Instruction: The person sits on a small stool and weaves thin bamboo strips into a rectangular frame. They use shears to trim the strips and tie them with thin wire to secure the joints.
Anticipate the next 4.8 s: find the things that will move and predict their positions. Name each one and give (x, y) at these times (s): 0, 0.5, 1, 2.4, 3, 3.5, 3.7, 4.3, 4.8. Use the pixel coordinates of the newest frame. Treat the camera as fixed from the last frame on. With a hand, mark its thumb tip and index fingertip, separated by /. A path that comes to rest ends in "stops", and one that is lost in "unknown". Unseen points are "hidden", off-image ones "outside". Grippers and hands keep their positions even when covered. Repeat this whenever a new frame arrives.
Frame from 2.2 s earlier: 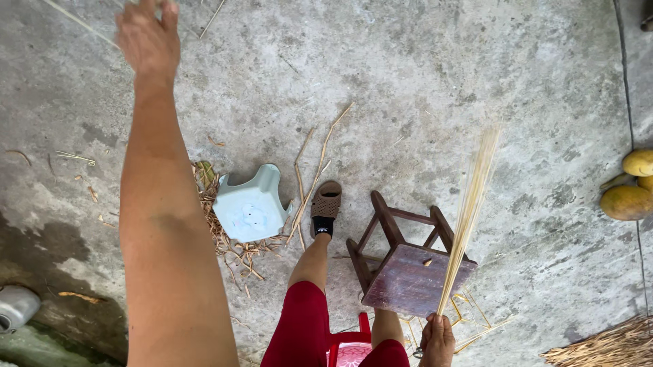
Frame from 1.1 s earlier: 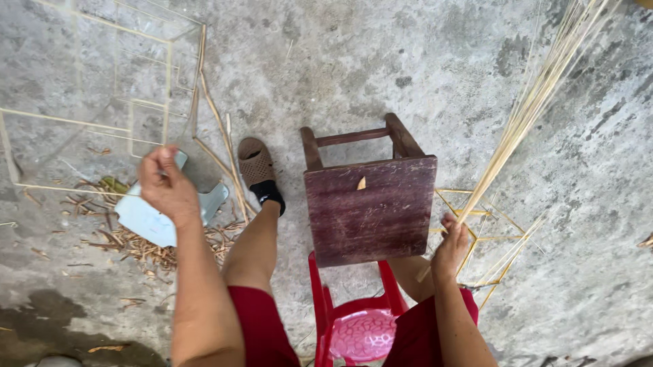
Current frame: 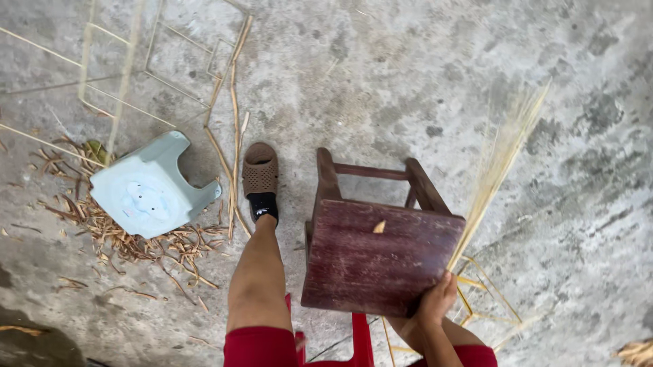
large bundle of thin bamboo strips: (490, 189) (496, 184) (508, 187) outside outside (585, 299) (555, 293) (538, 305) (502, 324)
pale bamboo box frame: (122, 66) (122, 66) (122, 66) (368, 84) (600, 273) (538, 270) (535, 273) (532, 321) (532, 321)
dark wooden stool: (380, 255) (392, 256) (386, 243) (372, 249) stops
red plastic chair: (342, 349) (333, 323) (309, 283) (315, 287) (315, 287) (315, 287) (315, 287) hidden hidden
left hand: (268, 218)/(274, 224) (279, 204)/(288, 209) (273, 211)/(282, 218) (292, 196)/(284, 123) (578, 281)/(590, 248) (497, 261)/(501, 250) (492, 270)/(486, 236) (457, 309)/(469, 286) (429, 334)/(439, 330)
right hand: (451, 270)/(441, 270) (463, 269)/(456, 263) (461, 258)/(451, 259) outside outside (491, 327)/(471, 320) (479, 321)/(460, 312) (489, 316)/(487, 297) outside/(482, 365)

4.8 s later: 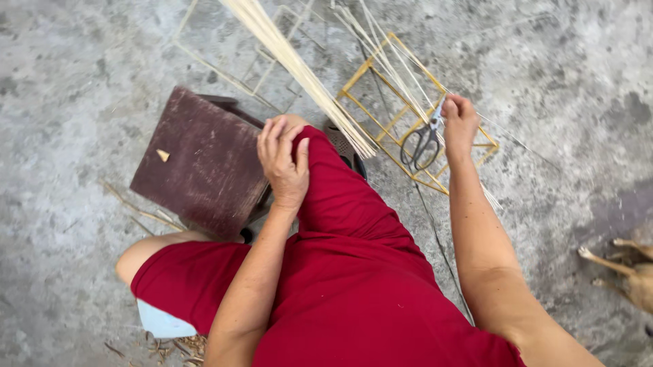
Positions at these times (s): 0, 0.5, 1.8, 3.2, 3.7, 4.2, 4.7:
black-handled shears: (425, 138) (425, 135) (329, 137) (343, 61) (334, 48) (346, 68) (363, 61)
small bunch of thin bamboo strips: (413, 100) (414, 99) (239, 62) outside (298, 28) hidden hidden
left hand: (305, 139)/(298, 128) (308, 138)/(304, 129) (296, 83)/(313, 88) (294, 111)/(293, 103) (291, 121)/(296, 115) stops
right hand: (445, 89)/(445, 85) (410, 117)/(440, 109) (329, 123)/(321, 110) (298, 42)/(311, 36) (298, 47)/(314, 36) (313, 68)/(329, 57) (326, 66)/(338, 50)

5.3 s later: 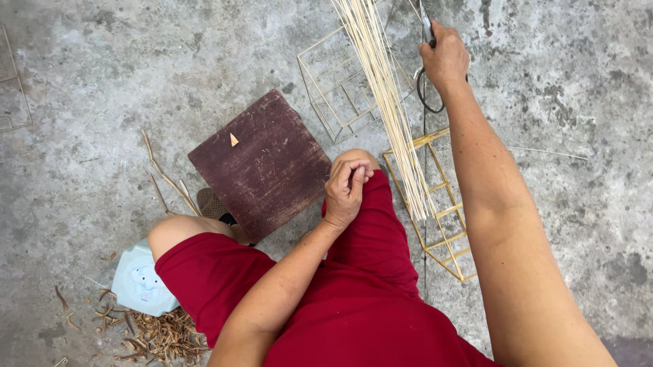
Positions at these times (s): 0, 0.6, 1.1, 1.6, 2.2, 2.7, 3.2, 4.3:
yellow wrapped bamboo box frame: (434, 204) (434, 204) (434, 204) (434, 204) (434, 204) (434, 204) (505, 213) (236, 208)
black-handled shears: (431, 61) (426, 53) (433, 65) (419, 30) (419, 51) stops
left hand: (361, 165)/(366, 162) (363, 169)/(367, 165) (366, 170)/(369, 166) (364, 169)/(366, 165) (361, 169)/(364, 164) (359, 169)/(362, 167) (361, 171)/(365, 169) (248, 192)/(248, 193)
right hand: (415, 35)/(428, 2) (396, 38)/(401, 11) (407, 54)/(411, 26) (390, 14)/outside (451, 27)/(456, 11) (469, 190)/(474, 193) (512, 210)/(518, 206) (257, 226)/(263, 230)

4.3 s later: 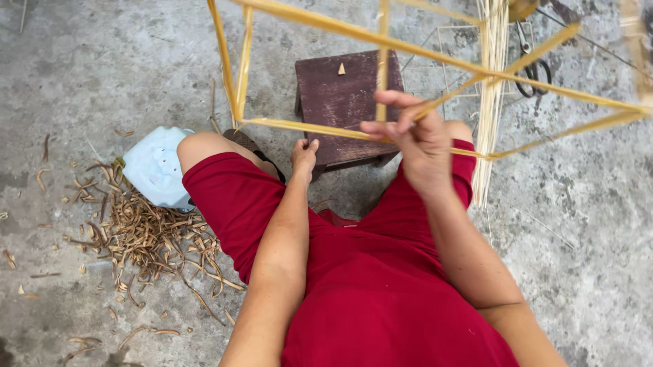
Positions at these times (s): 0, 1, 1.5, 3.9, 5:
yellow wrapped bamboo box frame: (428, 76) (350, 109) (350, 114) (411, 130) (347, 115)
dark wooden stool: (349, 107) (330, 121) stops
bunch of dried bark strips: (219, 107) (219, 107) (219, 107) (236, 147) (224, 102)
left hand: (321, 130)/(315, 134) (327, 198)/(328, 186) (225, 112)/(205, 99) (246, 192)/(242, 190) (267, 137)/(272, 125)
right hand: (393, 121)/(400, 125) (323, 166)/(320, 170) (326, 180)/(317, 162) (542, 184)/(561, 162) (449, 172)/(449, 158)

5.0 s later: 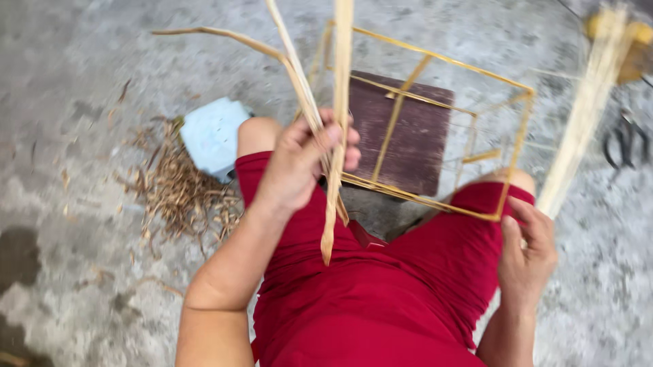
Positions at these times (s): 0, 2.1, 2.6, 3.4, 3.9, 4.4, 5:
bunch of dried bark strips: (301, 87) hidden (575, 105) (577, 112) (548, 129) (545, 149) (545, 149)
single flat dried bark strip: (339, 127) outside outside (642, 348) (643, 344) outside (504, 277)
right hand: (508, 219)/(512, 205) outside/(648, 336) (646, 353)/(630, 330) (630, 345)/(615, 324) (631, 340)/(615, 318) outside (545, 307)/(522, 298)

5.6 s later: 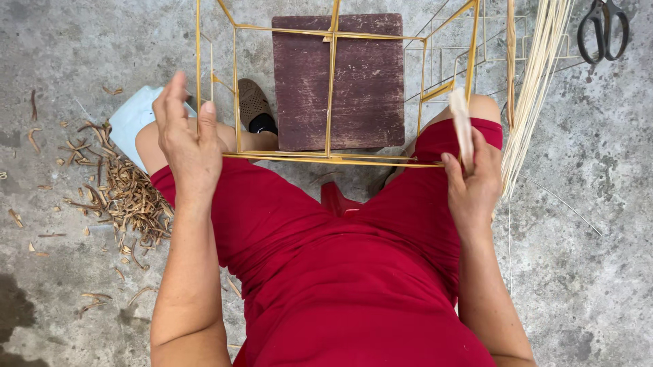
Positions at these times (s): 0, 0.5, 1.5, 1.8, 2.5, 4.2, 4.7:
yellow wrapped bamboo box frame: (335, 76) (334, 78) (347, 79) (358, 80) (359, 82) (354, 74) (366, 79)
single flat dried bark strip: (462, 133) (473, 108) (512, 135) (392, 210) (341, 195) (252, 92) (262, 95)
left hand: (218, 107)/(193, 78) (208, 122)/(207, 101) (234, 127)/(215, 102) (202, 140)/(205, 125) (228, 151)/(224, 139) (242, 160)/(236, 146) (245, 161)/(243, 153)
right hand: (447, 154)/(463, 133) (464, 127)/(461, 114) (502, 131)/(510, 114) (386, 205)/(379, 208) (283, 165)/(278, 174) outside (271, 180)/(267, 162)

